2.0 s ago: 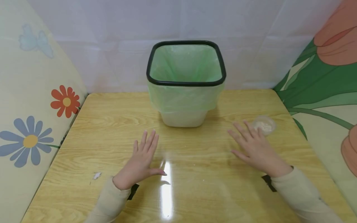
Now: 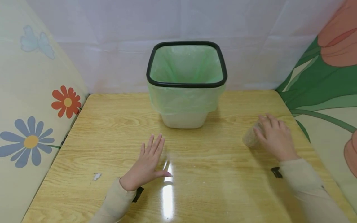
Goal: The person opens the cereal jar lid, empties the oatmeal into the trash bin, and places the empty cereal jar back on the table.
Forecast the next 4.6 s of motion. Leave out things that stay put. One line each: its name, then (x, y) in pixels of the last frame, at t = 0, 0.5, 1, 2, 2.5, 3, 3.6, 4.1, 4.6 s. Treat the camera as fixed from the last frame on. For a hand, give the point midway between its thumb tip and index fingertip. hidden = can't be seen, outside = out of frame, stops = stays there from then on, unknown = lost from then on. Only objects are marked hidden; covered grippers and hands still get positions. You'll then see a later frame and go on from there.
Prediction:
clear plastic oatmeal jar: (254, 136) (253, 137) (250, 139) (239, 144) (233, 146) (229, 151) (221, 155) (216, 154) (209, 154)
clear round jar lid: (264, 126) (262, 126) (257, 128) (245, 133) (240, 135) (233, 137) (225, 140) (220, 141) (215, 142)
right hand: (265, 122) (265, 122) (258, 124) (247, 129) (240, 131) (234, 133) (226, 136) (221, 139) (215, 141)

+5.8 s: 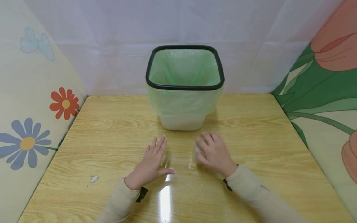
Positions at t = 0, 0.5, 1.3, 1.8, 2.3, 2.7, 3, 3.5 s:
clear plastic oatmeal jar: (199, 154) (197, 155) (192, 156) (188, 155) (186, 156) (185, 156) (184, 156) (182, 157)
clear round jar lid: (203, 145) (200, 147) (195, 147) (191, 148) (189, 149) (187, 149) stops
right hand: (203, 144) (201, 146) (195, 147) (191, 148) (189, 149) (187, 149) stops

